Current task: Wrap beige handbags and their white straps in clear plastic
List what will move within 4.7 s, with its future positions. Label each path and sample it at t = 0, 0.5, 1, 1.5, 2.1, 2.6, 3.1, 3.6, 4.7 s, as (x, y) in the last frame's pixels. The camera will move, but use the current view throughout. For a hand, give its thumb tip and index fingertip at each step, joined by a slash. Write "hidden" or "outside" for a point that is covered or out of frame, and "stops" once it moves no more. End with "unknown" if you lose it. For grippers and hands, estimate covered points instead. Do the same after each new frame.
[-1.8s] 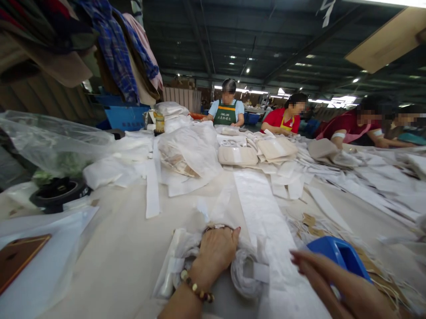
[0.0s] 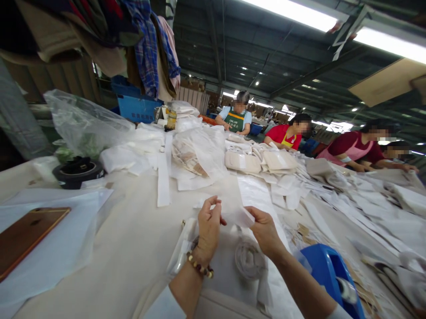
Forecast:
beige handbag with coiled white straps: (223, 285) (223, 285) (223, 299) (214, 311) (209, 314) (210, 274) (211, 273) (213, 274) (214, 275)
translucent white wrapping strip: (236, 217) (245, 232) (223, 270) (227, 274) (221, 307) (217, 271) (218, 277) (220, 272) (218, 278)
left hand: (220, 203)/(219, 199) (219, 198)/(228, 213) (217, 197)/(224, 209) (224, 298)/(236, 287) outside outside/(220, 293) outside/(221, 295) outside/(219, 290) outside/(221, 281)
right hand: (240, 216)/(235, 218) (258, 234)/(251, 230) outside outside outside outside outside outside outside

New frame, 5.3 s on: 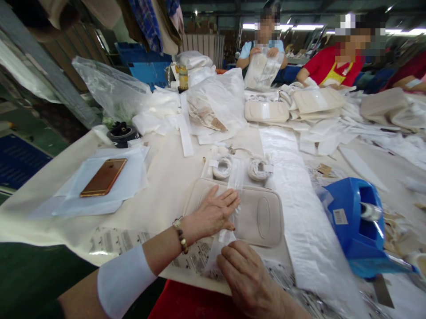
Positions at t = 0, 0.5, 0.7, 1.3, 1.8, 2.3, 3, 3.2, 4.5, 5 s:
left hand: (234, 229)/(240, 202) (224, 220)/(233, 218) (220, 226)/(226, 230) (227, 229)/(232, 225) (225, 229)/(235, 225) (223, 231)/(232, 224) (225, 230)/(236, 226) (227, 230)/(234, 227) (229, 238)/(235, 224) (223, 234)/(234, 223)
right hand: (227, 272)/(221, 284) (235, 209)/(235, 217) (234, 208)/(236, 218) (236, 207)/(235, 213) (422, 235)/(411, 243) (422, 252)/(412, 258) (371, 292)/(373, 308) unknown

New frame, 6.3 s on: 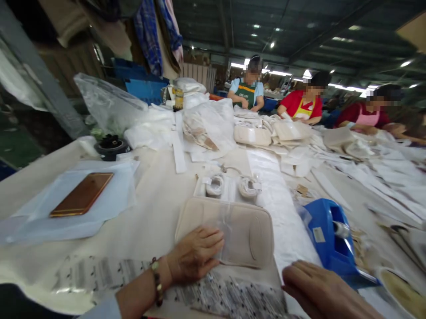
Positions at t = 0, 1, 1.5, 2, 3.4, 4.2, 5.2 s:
translucent white wrapping strip: (225, 215) (224, 220) (224, 209) hidden (223, 224) stops

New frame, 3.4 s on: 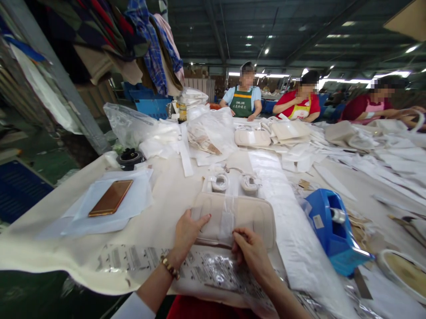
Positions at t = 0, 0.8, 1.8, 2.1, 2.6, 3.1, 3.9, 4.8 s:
right hand: (234, 234)/(232, 235) (236, 234)/(234, 232) (234, 245)/(239, 254) (236, 244)/(241, 252) (241, 242)/(240, 247) (240, 231)/(238, 235) (236, 231)/(237, 234) (243, 231)/(242, 227)

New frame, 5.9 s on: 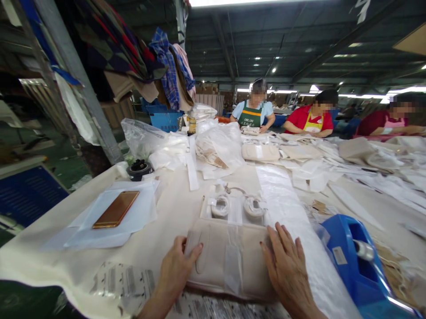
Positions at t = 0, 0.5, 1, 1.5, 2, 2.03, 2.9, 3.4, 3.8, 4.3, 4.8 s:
beige handbag with coiled white straps: (233, 244) (230, 235) (235, 235) (229, 234) (240, 231) (241, 232) (235, 236) (234, 240) (233, 238) (239, 240) (233, 234)
left hand: (198, 242)/(191, 240) (216, 202)/(210, 201) (212, 203)/(212, 201) (214, 207)/(211, 209) (214, 206)/(207, 201) (214, 206)/(207, 201) (266, 206)/(260, 201) (264, 209)/(261, 208) (264, 216)/(260, 210) (241, 203)/(236, 186) (212, 207)/(210, 207)
right hand: (263, 245)/(266, 228) (224, 191)/(222, 188) (205, 190)/(208, 188) unknown

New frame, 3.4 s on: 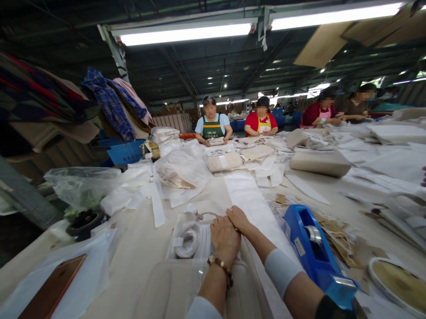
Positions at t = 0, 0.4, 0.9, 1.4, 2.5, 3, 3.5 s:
beige handbag with coiled white straps: (203, 275) (199, 275) (206, 274) (201, 268) (204, 264) (202, 265) (201, 274)
left hand: (230, 225)/(228, 223) (231, 233)/(228, 226) (203, 228)/(197, 210) (178, 242)/(178, 241) (175, 245)/(177, 246) (174, 246)/(177, 245) (174, 244)/(175, 244)

